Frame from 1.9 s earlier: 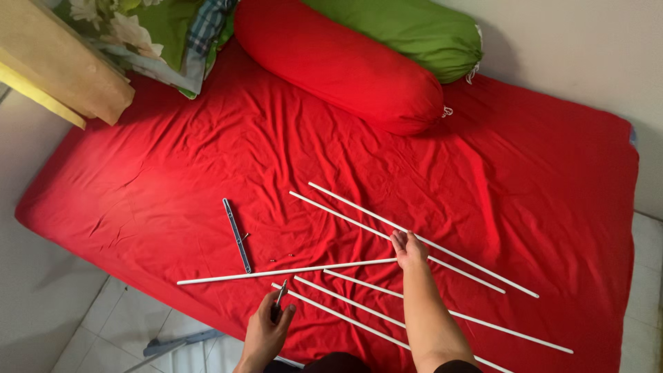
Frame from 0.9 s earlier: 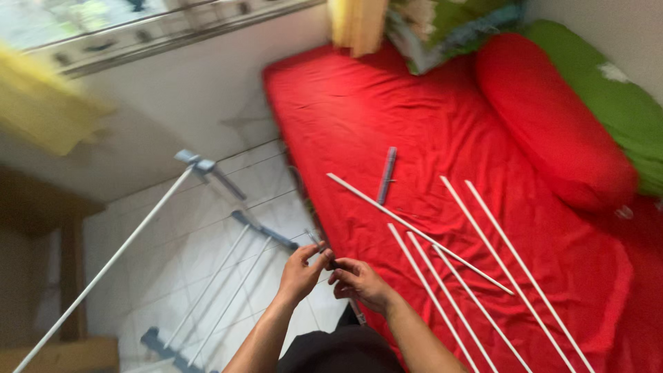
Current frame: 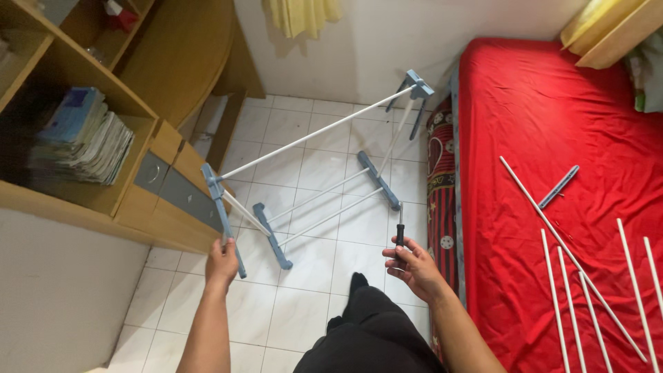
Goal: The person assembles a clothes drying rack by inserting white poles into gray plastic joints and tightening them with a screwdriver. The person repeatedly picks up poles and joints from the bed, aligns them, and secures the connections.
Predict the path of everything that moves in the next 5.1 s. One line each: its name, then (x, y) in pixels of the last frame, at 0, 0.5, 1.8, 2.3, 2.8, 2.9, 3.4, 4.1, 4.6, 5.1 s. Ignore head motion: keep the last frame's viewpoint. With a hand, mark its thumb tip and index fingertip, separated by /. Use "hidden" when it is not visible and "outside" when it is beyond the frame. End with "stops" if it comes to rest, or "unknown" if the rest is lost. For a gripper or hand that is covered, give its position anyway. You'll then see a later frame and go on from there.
black-handled screwdriver: (400, 234) (388, 216) (316, 188) (366, 219) (416, 232) (431, 240) (453, 260) (405, 235) (391, 214) (390, 217)
white and gray drying rack frame: (314, 135) (320, 126) (336, 107) (336, 112) (359, 126) (361, 123) (359, 111) (366, 96) (369, 90) (369, 88)
left hand: (230, 240)/(227, 244) (247, 223)/(254, 227) (235, 162)/(228, 139) (239, 171)/(245, 147) (288, 213)/(275, 192) (298, 216)/(282, 194) (346, 208)/(320, 197) (367, 188)/(362, 180) (366, 186)/(382, 179) (368, 188)/(381, 180)
right hand: (398, 248)/(393, 240) (386, 228)/(383, 223) (315, 200)/(313, 199) (361, 229)/(360, 229) (410, 241)/(408, 240) (425, 248)/(423, 247) (445, 267)/(443, 266) (408, 244)/(400, 244) (390, 219)/(384, 223) (391, 222)/(383, 226)

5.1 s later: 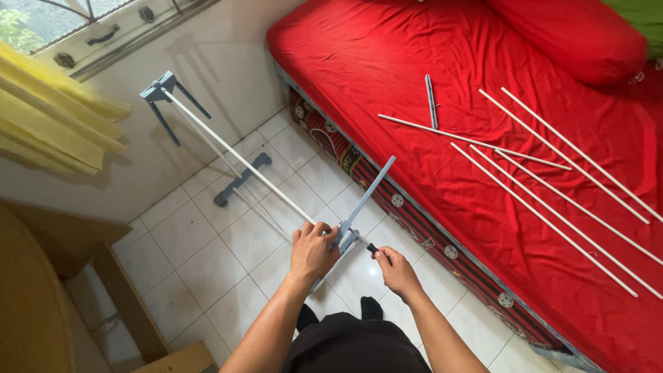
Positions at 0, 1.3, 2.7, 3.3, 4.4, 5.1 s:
left hand: (335, 247)/(338, 230) (334, 253)/(339, 233) (333, 254)/(337, 236) (332, 257)/(336, 238) (332, 258)/(334, 243) (333, 260)/(334, 243)

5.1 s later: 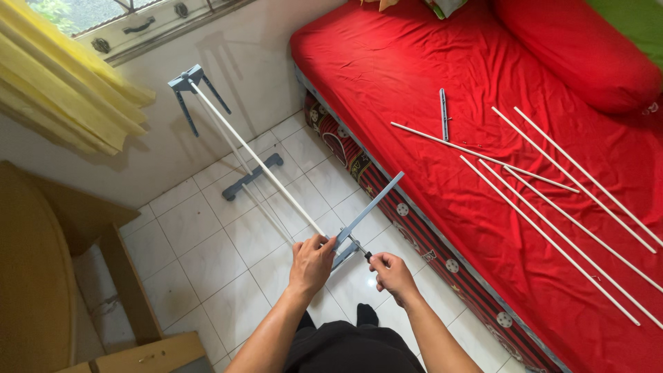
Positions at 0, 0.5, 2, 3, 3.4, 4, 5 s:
black-handled screwdriver: (368, 255) (368, 255) (369, 256) (360, 238) (358, 240) (341, 244) (342, 248)
white and gray drying rack frame: (258, 161) (258, 161) (248, 147) (247, 143) (242, 137) (226, 134) (228, 137)
left hand: (333, 254)/(336, 238) (334, 254)/(336, 238) (325, 228)/(329, 222) (329, 228)/(329, 227) (318, 225)/(327, 230) (317, 231)/(322, 231) (316, 235)/(320, 233)
right hand: (371, 258)/(368, 263) (373, 255)/(368, 264) (369, 264)/(371, 260) (345, 238)/(344, 238) (342, 239)/(342, 240) (325, 241)/(328, 240) (325, 243)/(330, 243)

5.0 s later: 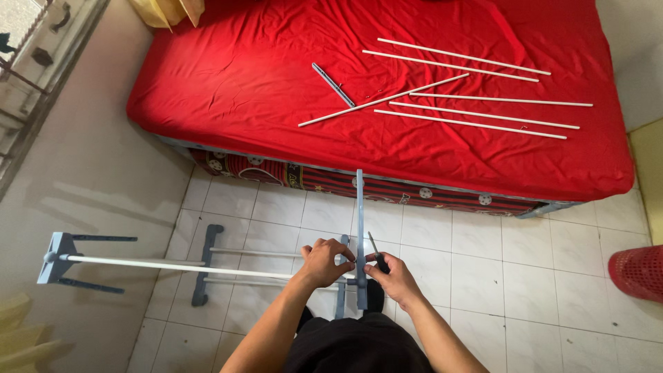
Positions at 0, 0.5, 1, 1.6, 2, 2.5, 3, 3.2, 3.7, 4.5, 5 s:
right hand: (364, 267)/(364, 263) (363, 269)/(363, 264) (363, 269)/(363, 263) (363, 269)/(362, 263) (366, 263)/(362, 264) (364, 262)/(361, 263) (365, 263)/(362, 264) (364, 261)/(362, 268) (363, 263)/(360, 260) (389, 268)/(386, 267) (389, 270)/(385, 267)

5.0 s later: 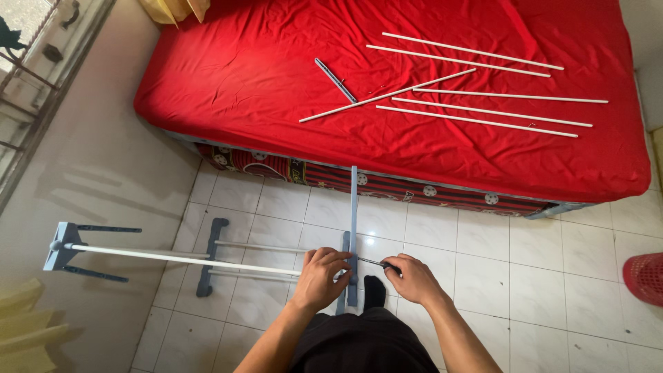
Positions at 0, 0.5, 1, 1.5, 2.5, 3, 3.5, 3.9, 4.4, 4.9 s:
black-handled screwdriver: (381, 264) (396, 254) (413, 238) (432, 161) (445, 145) (413, 230) (389, 258) stops
white and gray drying rack frame: (197, 261) (198, 265) (223, 257) (241, 245) (200, 257) (212, 250) (214, 258) (220, 259) (217, 263) (200, 260)
small metal screw: hidden (372, 260) hidden hidden (439, 128) stops
left hand: (348, 275)/(349, 270) (367, 264)/(365, 255) (394, 249)/(395, 238) (367, 246)/(365, 231) (329, 292)/(331, 281) (343, 285)/(343, 262) (360, 294)/(356, 263) (362, 282)/(359, 263) (357, 286)/(357, 266) (351, 288)/(354, 264)
right hand: (386, 269)/(383, 266) (376, 261)/(374, 260) (394, 245)/(392, 248) (425, 162)/(430, 166) (443, 151)/(447, 146) (418, 239)/(415, 230) (392, 264)/(392, 257) stops

